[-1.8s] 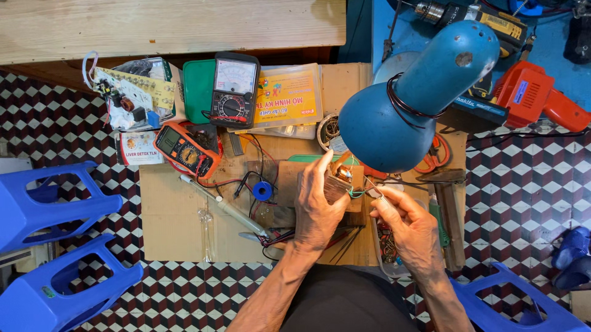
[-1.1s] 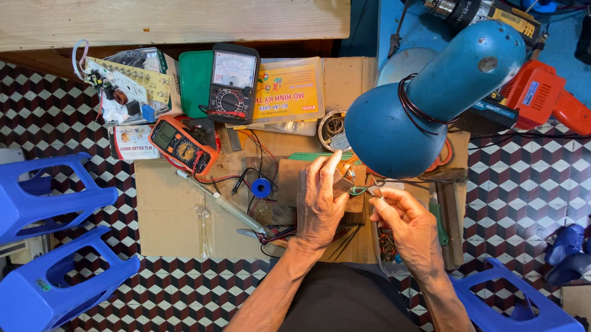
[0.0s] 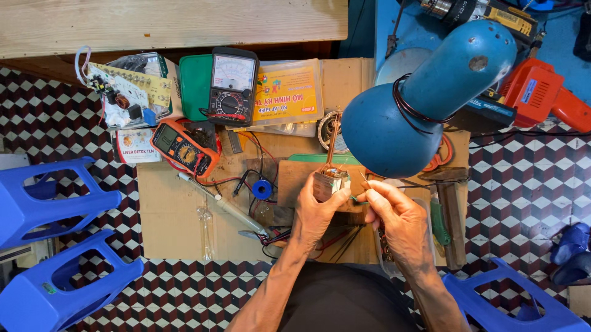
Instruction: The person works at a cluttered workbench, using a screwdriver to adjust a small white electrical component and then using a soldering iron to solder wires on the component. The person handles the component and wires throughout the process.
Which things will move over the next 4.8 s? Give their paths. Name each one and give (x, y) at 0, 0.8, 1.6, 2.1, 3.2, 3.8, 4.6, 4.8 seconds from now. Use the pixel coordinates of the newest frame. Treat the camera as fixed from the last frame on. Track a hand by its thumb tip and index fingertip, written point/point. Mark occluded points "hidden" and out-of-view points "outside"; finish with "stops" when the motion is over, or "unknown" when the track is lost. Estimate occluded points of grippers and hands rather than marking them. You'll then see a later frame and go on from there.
small transformer with copper leads: (331, 183) (344, 192) (358, 213) (358, 203) (348, 199) stops
left hand: (346, 190)/(335, 170) (331, 190)/(339, 169) (363, 226)/(351, 185) (360, 215)/(353, 186) (362, 214)/(347, 183) (365, 216)/(348, 187) (362, 213)/(348, 183) (361, 211)/(348, 182)
right hand: (372, 195)/(364, 184) (372, 200)/(364, 191) (383, 209)/(375, 204) (377, 200)/(369, 195) (375, 207)/(382, 198) (373, 206)/(380, 201) (371, 200)/(377, 194) (370, 198)/(376, 194)

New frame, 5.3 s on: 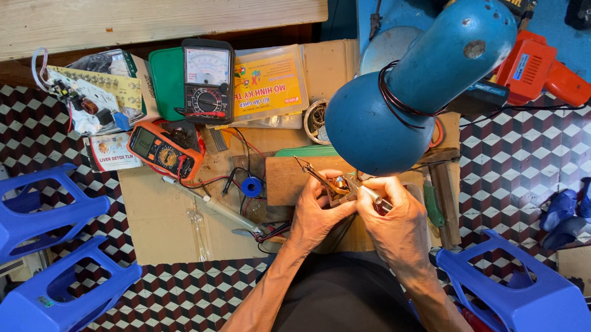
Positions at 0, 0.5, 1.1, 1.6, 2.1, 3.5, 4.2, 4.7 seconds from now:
small transformer with copper leads: (339, 190) (338, 190) (339, 190) (341, 188) (360, 182) (365, 188) (358, 184) (357, 184)
slim metal hand tool: (372, 196) (371, 197) (372, 198) (379, 199) (418, 189) (441, 158) (427, 168) (427, 169)
left hand: (356, 204)/(339, 174) (355, 204)/(337, 175) (353, 206)/(335, 177) (356, 206)/(338, 175) (366, 195)/(351, 160) (369, 183)/(359, 149) (363, 187)/(357, 152) (363, 188)/(357, 153)
right hand: (362, 191)/(369, 186) (360, 193)/(367, 188) (361, 196)/(367, 190) (368, 192)/(375, 187) (398, 179)/(398, 173) (412, 157)/(409, 139) (385, 171)/(387, 158) (382, 173)/(384, 162)

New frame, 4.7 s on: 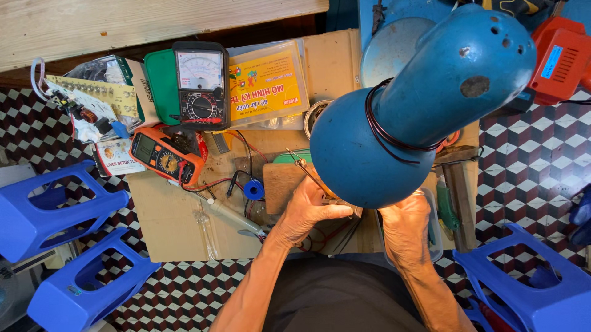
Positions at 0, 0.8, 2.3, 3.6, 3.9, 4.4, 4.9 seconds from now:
small transformer with copper leads: (343, 206) (342, 206) (328, 199) (321, 194) (321, 194) (324, 195) (338, 193)
slim metal hand tool: (421, 191) (421, 194) (409, 205) hidden hidden hidden hidden
left hand: (348, 212)/(346, 169) (353, 216)/(348, 177) (343, 211)/(331, 179) (334, 204)/(325, 179) (335, 205)/(325, 180) (339, 205)/(325, 176) (359, 205)/(333, 168)
right hand: (373, 192)/(376, 179) (375, 192)/(385, 172) (362, 198)/(369, 184) (343, 195)/(347, 186) (343, 196)/(346, 185) (347, 196)/(350, 189) (368, 196)/(370, 192)

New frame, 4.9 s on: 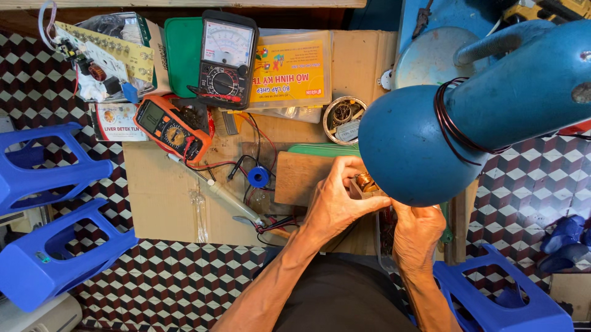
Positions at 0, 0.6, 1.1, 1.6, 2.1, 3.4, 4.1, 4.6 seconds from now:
small transformer with copper leads: (366, 186) (363, 183) (360, 183) (361, 183) (354, 187) (349, 190) stops
left hand: (388, 201)/(362, 161) (391, 198)/(361, 157) (385, 195)/(365, 164) (381, 195)/(364, 164) (365, 202)/(354, 167) (358, 205)/(352, 175) stops
right hand: (393, 193)/(395, 189) (394, 189)/(395, 184) (391, 190)/(390, 191) (389, 190)/(389, 191) (369, 197)/(376, 188) (362, 203)/(369, 188) stops

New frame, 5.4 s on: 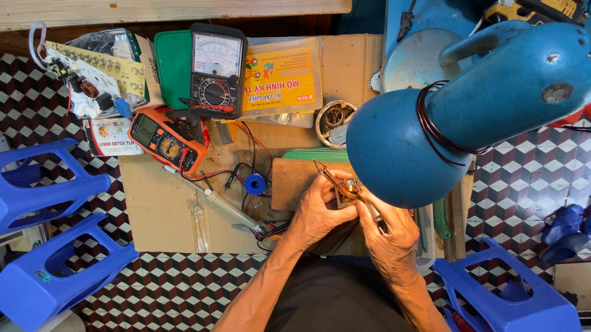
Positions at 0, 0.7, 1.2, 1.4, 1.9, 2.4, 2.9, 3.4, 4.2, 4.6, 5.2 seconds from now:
small transformer with copper leads: (347, 192) (345, 192) (348, 193) (348, 192) (347, 191) (348, 191) (348, 192) (347, 191) (359, 190) stops
slim metal hand tool: (374, 213) (373, 210) (376, 214) (375, 212) (377, 210) (377, 214) (377, 214) (374, 215) (386, 208) stops
left hand: (357, 207)/(349, 176) (358, 206)/(349, 178) (358, 207)/(348, 176) (358, 207)/(348, 176) (359, 205)/(349, 175) (359, 205)/(349, 177) (359, 206)/(350, 178) (360, 205)/(346, 176) (373, 199)/(362, 169) stops
right hand: (359, 204)/(366, 190) (361, 208)/(369, 193) (363, 211)/(371, 197) (364, 209)/(371, 195) (365, 207)/(371, 192) (365, 207)/(373, 193) (363, 206)/(372, 195) (361, 209)/(370, 197) (376, 203)/(377, 193) stops

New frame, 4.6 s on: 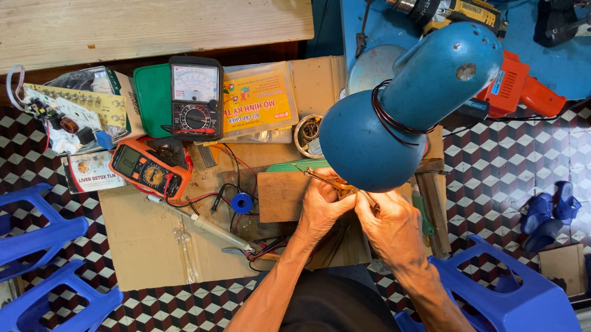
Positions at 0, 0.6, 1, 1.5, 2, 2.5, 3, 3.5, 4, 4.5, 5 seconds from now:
right hand: (360, 197)/(361, 188) (361, 196)/(362, 191) (360, 196)/(361, 191) (360, 196)/(362, 191) (361, 195)/(361, 191) (361, 196)/(362, 189) (361, 194)/(362, 186) (356, 194)/(355, 181) (355, 195)/(354, 178) (360, 189)/(359, 179) (358, 196)/(363, 180)

